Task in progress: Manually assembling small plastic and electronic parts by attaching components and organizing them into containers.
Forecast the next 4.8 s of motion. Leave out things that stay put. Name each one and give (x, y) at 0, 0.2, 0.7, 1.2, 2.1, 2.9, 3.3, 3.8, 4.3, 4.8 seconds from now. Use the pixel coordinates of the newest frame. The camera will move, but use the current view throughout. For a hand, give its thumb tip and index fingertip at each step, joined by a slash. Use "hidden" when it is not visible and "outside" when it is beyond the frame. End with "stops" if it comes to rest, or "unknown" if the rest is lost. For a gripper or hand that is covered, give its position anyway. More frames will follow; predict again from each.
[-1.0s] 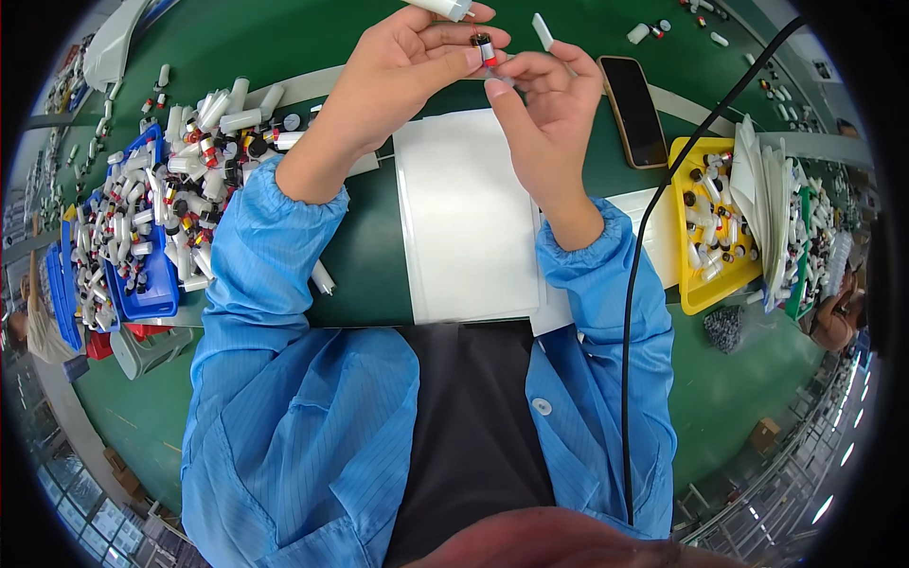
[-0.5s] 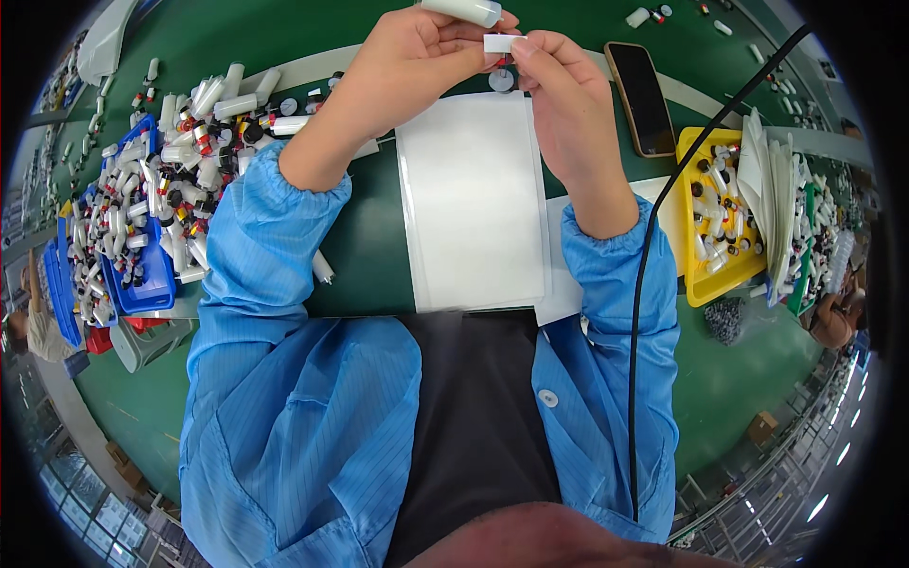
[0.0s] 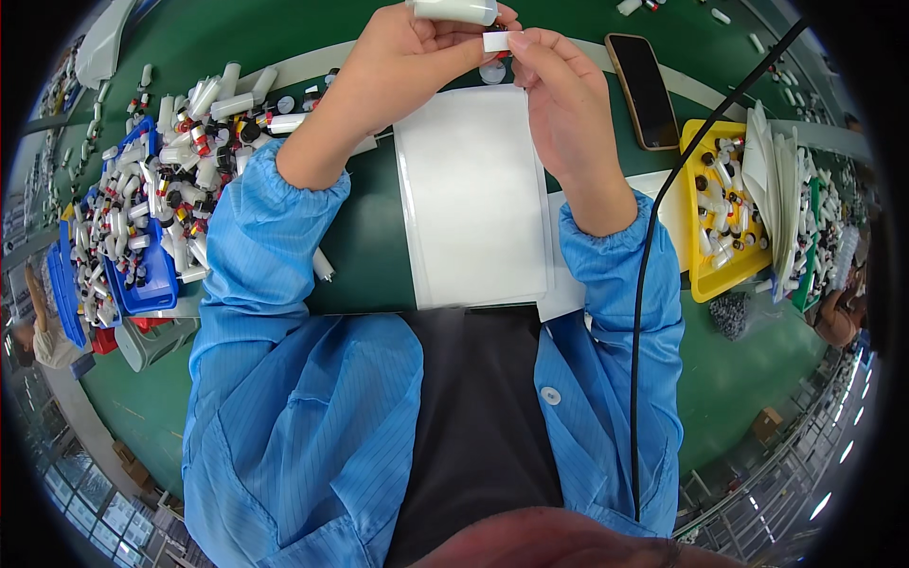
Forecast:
white cylinder assembly with wired black and red parts: (460, 13) (467, 38) (444, 44) (311, 2) hidden hidden hidden hidden hidden hidden
white cylinder assembly with wired black, yellow and red parts: hidden hidden hidden hidden (399, 43) (375, 70) (383, 72) (393, 70) (453, 129) (451, 165)
left hand: (501, 45)/(511, 23) (495, 54)/(508, 27) (523, 26)/(534, 14) outside outside (373, 60)/(404, 72) (381, 62)/(409, 75) (402, 72)/(418, 80) (444, 157)/(439, 127) (437, 183)/(440, 134)
right hand: (526, 45)/(509, 41) (526, 43)/(512, 40) (533, 42)/(511, 25) (442, 116)/(442, 106) (430, 103)/(436, 90) (433, 101)/(440, 92) (449, 103)/(454, 91) (448, 97)/(454, 93) (455, 93)/(456, 94) (472, 84)/(466, 80)

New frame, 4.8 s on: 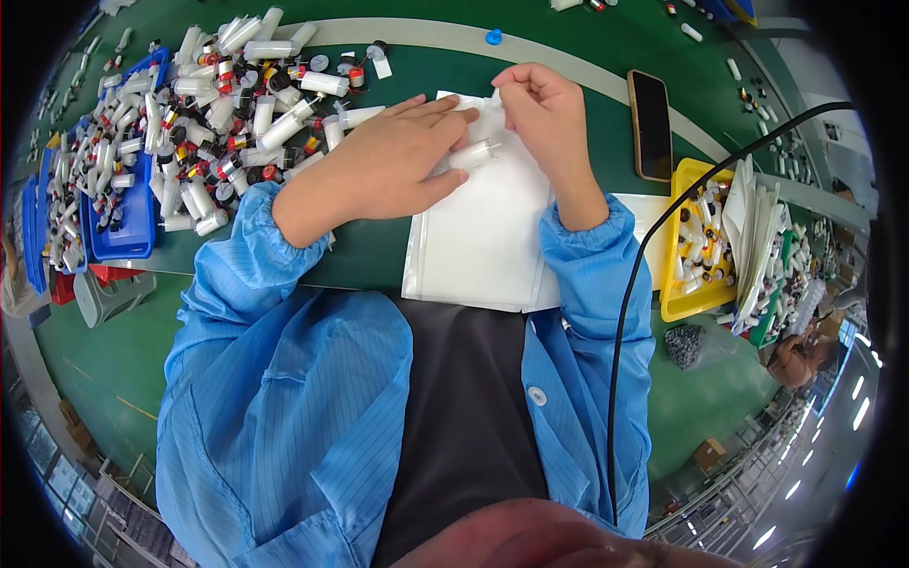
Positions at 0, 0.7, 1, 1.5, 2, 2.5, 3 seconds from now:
white cylinder assembly with wired black, yellow and red parts: (470, 156) outside outside outside outside (541, 26) (542, 38)
small white adhesive strip: (494, 97) (578, 63) (582, 54) (588, 54) (591, 59) (585, 50) (550, 65)
left hand: (454, 171)/(466, 126) outside (511, 1)/outside (538, 34)/outside (538, 17)/outside (552, 45)/(575, 36) (545, 63)/(568, 51)
right hand: (503, 86)/(496, 81) (591, 76)/(580, 56) (585, 68)/(584, 49) (543, 73)/(618, 45) (569, 72)/(620, 54) (604, 67)/(594, 39) (581, 75)/(567, 51)

